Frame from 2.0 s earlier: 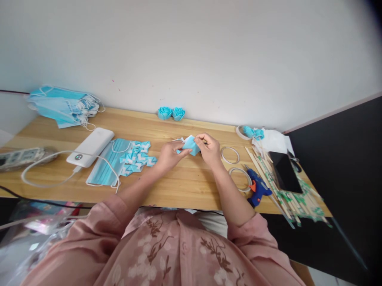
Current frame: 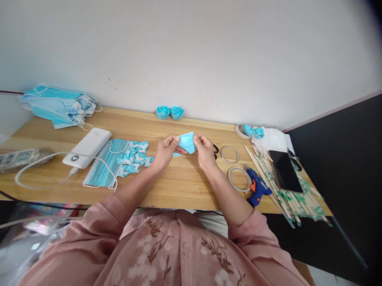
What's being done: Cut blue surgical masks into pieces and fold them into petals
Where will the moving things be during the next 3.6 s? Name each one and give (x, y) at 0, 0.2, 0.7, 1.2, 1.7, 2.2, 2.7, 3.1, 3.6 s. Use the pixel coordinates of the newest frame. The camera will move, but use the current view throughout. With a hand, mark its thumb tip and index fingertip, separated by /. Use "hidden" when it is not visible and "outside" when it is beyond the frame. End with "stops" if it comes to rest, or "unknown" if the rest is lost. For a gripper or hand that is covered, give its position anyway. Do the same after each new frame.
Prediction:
small blue mask piece: (187, 143) (187, 142) (188, 141) (186, 142) (180, 143) (184, 150) (184, 147) (185, 153) (190, 143)
left hand: (183, 136)/(180, 143) (182, 136)/(180, 144) (185, 141)/(183, 141) (183, 139)/(177, 143) (173, 135)/(173, 140) (179, 141)/(180, 144) (180, 139)/(178, 144) (185, 143)/(180, 149) (189, 146)/(185, 149)
right hand: (194, 135)/(194, 142) (194, 135)/(195, 142) (194, 135)/(194, 141) (192, 136)/(193, 141) (187, 140)/(188, 142) (191, 139)/(187, 132) (193, 137)/(192, 140) (185, 143)/(185, 145) (195, 135)/(195, 143)

